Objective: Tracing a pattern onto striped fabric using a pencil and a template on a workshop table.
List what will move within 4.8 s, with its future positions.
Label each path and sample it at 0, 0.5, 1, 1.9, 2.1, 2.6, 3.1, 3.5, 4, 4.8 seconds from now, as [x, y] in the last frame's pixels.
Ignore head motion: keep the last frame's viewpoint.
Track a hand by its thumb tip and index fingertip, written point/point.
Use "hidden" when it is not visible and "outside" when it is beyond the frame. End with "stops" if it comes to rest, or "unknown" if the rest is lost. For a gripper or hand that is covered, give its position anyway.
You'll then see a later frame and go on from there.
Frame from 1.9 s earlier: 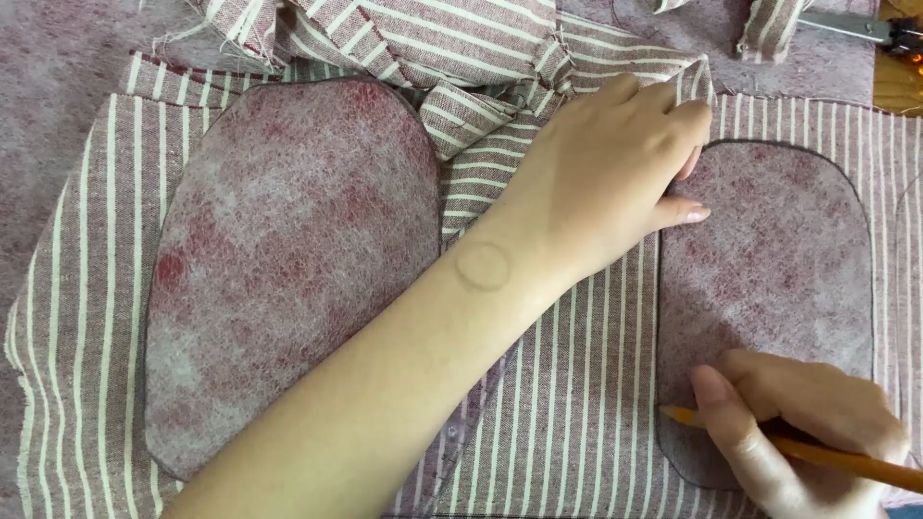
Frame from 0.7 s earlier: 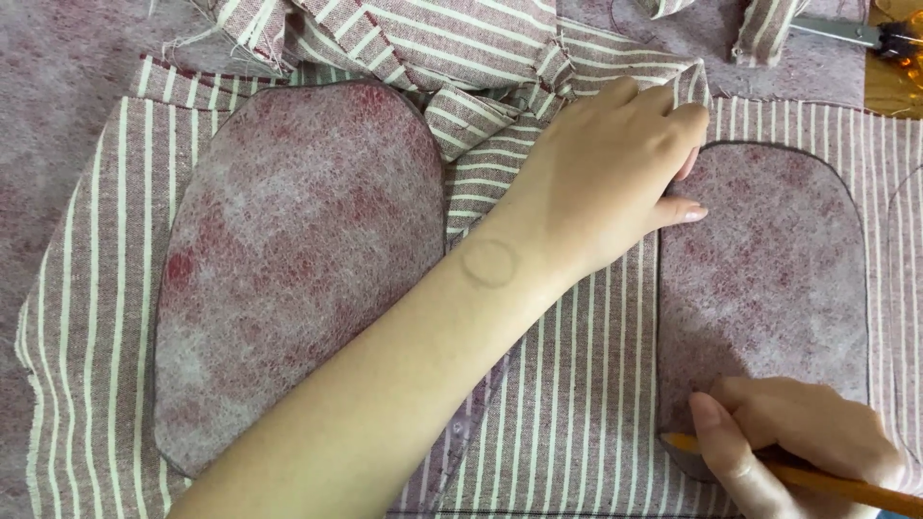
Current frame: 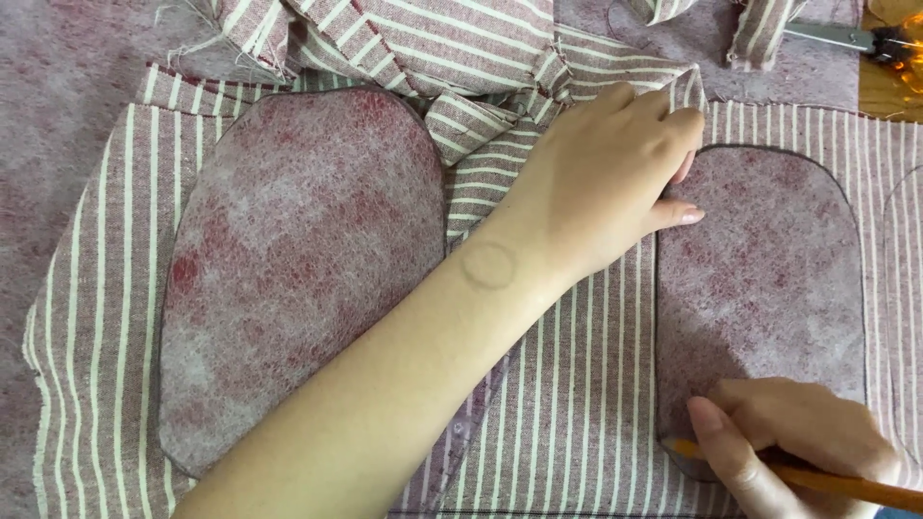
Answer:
orange pencil: [815, 482] [814, 490] [826, 492] [806, 511] [805, 511] [830, 512] [803, 501] [775, 489] [742, 494] [773, 471]
right hand: [694, 406]/[724, 463] [690, 418]/[727, 480] [711, 419]/[742, 476] [695, 429]/[770, 494] [699, 431]/[755, 494] [766, 444]/[802, 477] unknown

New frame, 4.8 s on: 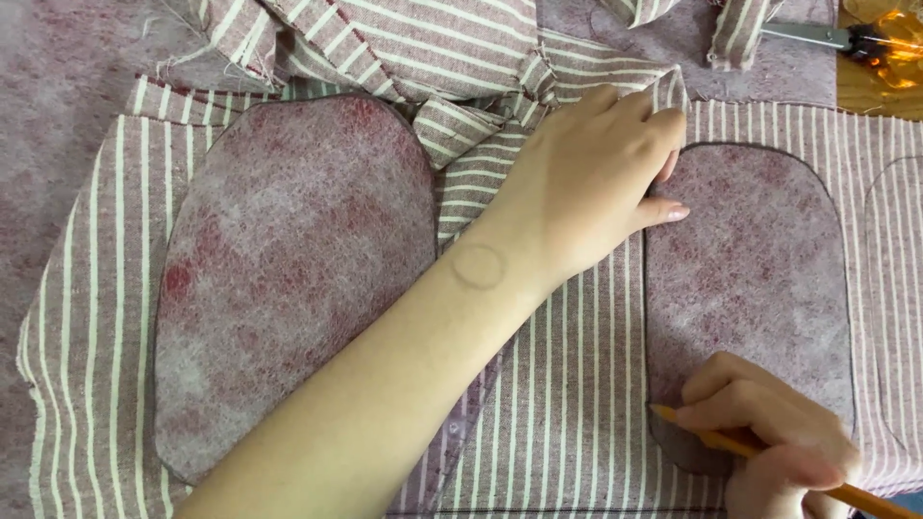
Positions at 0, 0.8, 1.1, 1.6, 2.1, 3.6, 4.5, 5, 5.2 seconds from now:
orange pencil: [764, 457] [821, 488] [867, 433] [916, 422] outside [876, 495] [874, 499] [874, 490] [876, 492]
right hand: [821, 460]/[681, 443] [820, 461]/[688, 438] [884, 401]/[712, 432] [888, 379]/[713, 419] [915, 342]/[744, 402] [815, 458]/[689, 431] [812, 449]/[687, 423] [816, 442]/[688, 420] [818, 453]/[689, 431]

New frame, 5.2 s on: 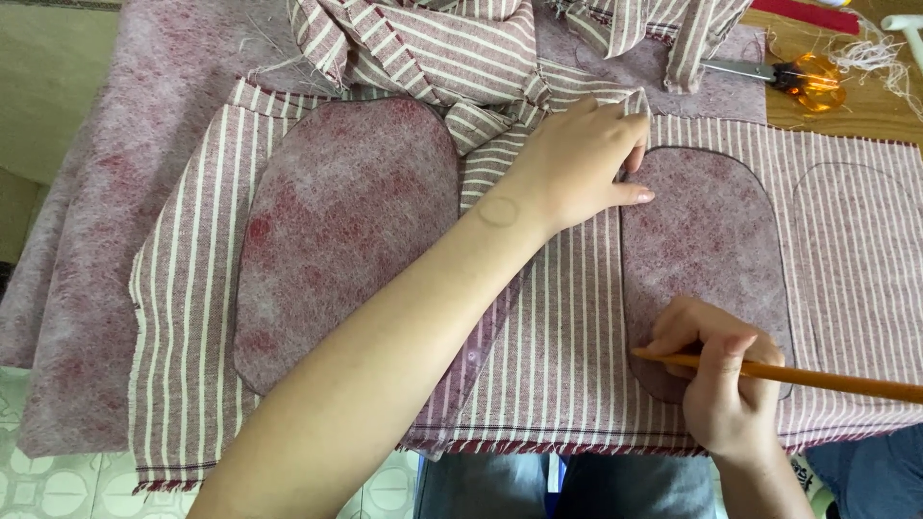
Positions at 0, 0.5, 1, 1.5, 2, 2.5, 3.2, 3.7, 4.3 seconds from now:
orange pencil: [786, 373] [785, 375] [787, 373] [788, 366] [797, 359] [798, 364] [800, 364] [810, 362] [833, 367]
right hand: [740, 338]/[658, 362] [737, 339]/[661, 371] [738, 338]/[662, 373] [745, 331]/[661, 370] [757, 329]/[667, 377] [734, 335]/[662, 379] [737, 339]/[671, 383] [738, 340]/[680, 390] [741, 348]/[687, 396]

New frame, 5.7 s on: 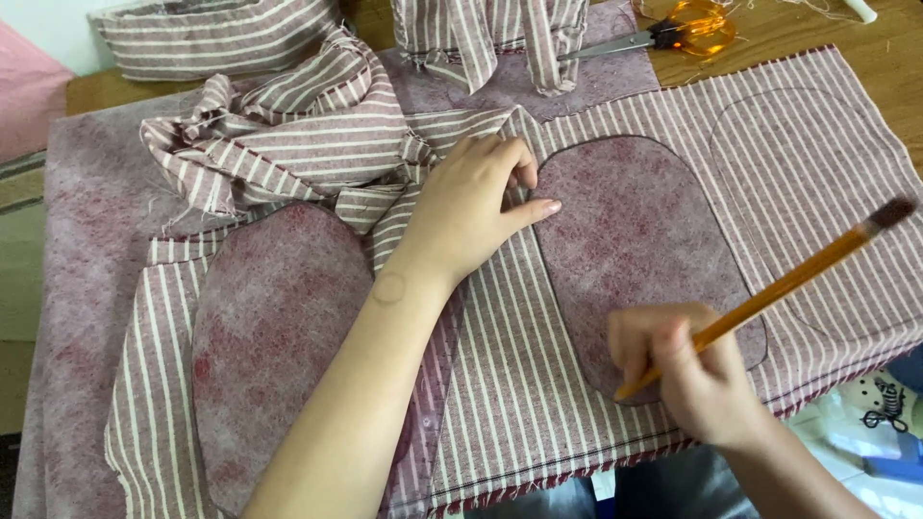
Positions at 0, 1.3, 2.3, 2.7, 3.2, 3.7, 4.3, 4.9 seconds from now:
orange pencil: [767, 297] [764, 361] [775, 421] [771, 418] [769, 395] [752, 414] [755, 418] [768, 412]
right hand: [673, 321]/[641, 383] [612, 377]/[642, 396] [657, 417]/[655, 410] [665, 418]/[661, 406] [663, 396]/[636, 406] [646, 411]/[643, 402] [652, 417]/[646, 404] [655, 411]/[651, 406]

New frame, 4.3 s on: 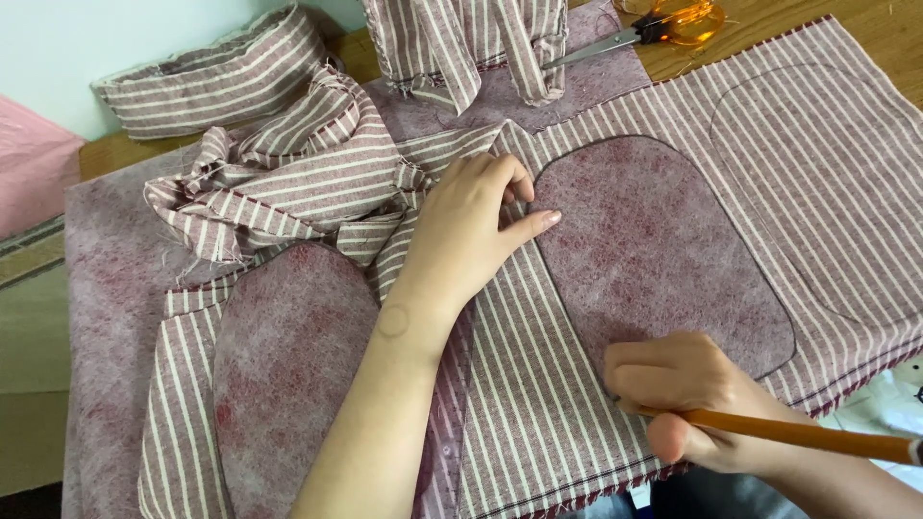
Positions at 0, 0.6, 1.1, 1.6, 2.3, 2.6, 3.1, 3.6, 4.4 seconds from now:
orange pencil: [779, 431] [792, 423] [788, 274] [739, 260] [740, 346] [744, 337] [757, 348] [756, 365] [765, 361]
right hand: [666, 440]/[664, 419] [668, 434]/[670, 420] [714, 299]/[654, 370] [605, 297]/[614, 356] [622, 358]/[614, 381] [622, 362]/[625, 388] [651, 349]/[634, 392] [624, 372]/[625, 402] [659, 369]/[642, 391]

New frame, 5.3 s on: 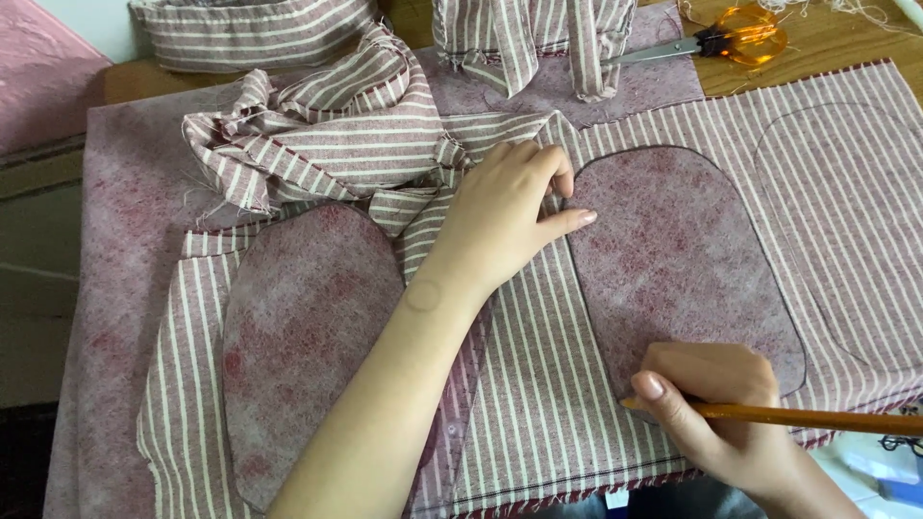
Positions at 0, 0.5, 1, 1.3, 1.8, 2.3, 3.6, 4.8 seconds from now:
orange pencil: [785, 415] [789, 423] [791, 429] [791, 427] [791, 428] [790, 437] [766, 408] [778, 412]
right hand: [639, 375]/[663, 419] [645, 385]/[665, 422] [644, 398]/[688, 426] [646, 399]/[691, 426] [651, 406]/[682, 430] [652, 414]/[685, 430] [652, 391]/[637, 393] [653, 408]/[652, 417]

